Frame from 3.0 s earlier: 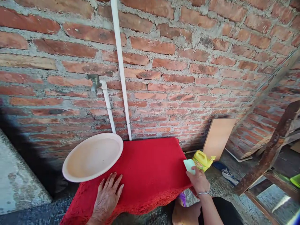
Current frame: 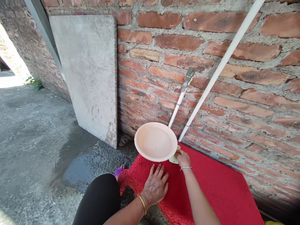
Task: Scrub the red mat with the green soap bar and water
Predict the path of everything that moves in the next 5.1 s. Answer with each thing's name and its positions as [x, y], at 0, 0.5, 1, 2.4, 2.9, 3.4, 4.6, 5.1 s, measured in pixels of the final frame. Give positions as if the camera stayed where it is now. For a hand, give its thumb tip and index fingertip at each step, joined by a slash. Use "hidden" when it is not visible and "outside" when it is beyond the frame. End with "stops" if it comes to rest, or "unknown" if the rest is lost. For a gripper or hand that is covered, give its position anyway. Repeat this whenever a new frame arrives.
light green soap bar: [175, 155] [173, 156] [173, 158] [189, 175] [181, 170] [272, 224] [220, 198] [217, 194]
left hand: [169, 183]/[168, 174] [166, 181]/[168, 174] [165, 181]/[168, 174] [166, 181]/[168, 174] [163, 180]/[167, 174] [163, 179]/[167, 174] [161, 179]/[165, 173] [163, 180]/[166, 174]
right hand: [175, 155]/[175, 154] [174, 155]/[173, 154] [174, 157]/[174, 156] [191, 176]/[188, 173] [179, 178]/[180, 172] [259, 215]/[261, 217] [222, 210]/[219, 201] [218, 205]/[217, 198]

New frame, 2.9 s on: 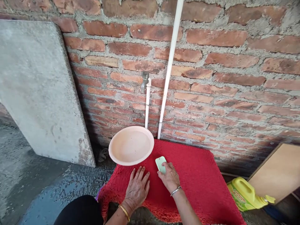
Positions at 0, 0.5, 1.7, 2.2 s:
light green soap bar: [162, 165] [230, 181] [195, 176] [193, 174]
right hand: [160, 172]/[162, 166] [222, 177]/[224, 179] [198, 186]/[196, 179] [194, 183]/[194, 177]

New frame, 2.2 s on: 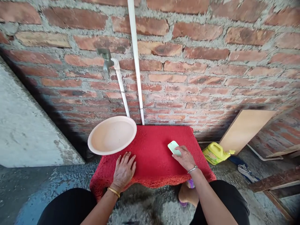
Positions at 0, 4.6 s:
light green soap bar: [174, 148] [188, 142]
left hand: [133, 163]/[135, 156] [159, 149]/[157, 161]
right hand: [176, 155]/[175, 150] [183, 144]/[186, 144]

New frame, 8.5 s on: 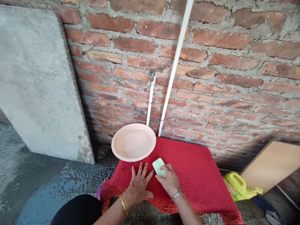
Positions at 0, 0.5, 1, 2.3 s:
light green soap bar: [160, 167] [221, 182] [162, 173] [227, 193]
right hand: [160, 175]/[160, 171] [213, 182]/[217, 182] [163, 181]/[163, 176] [220, 196]/[223, 194]

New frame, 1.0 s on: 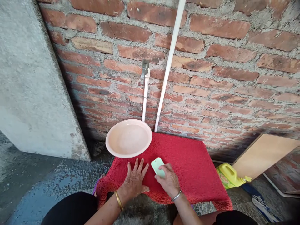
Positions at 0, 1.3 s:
light green soap bar: [158, 167] [219, 183]
right hand: [159, 175]/[159, 170] [212, 185]/[216, 184]

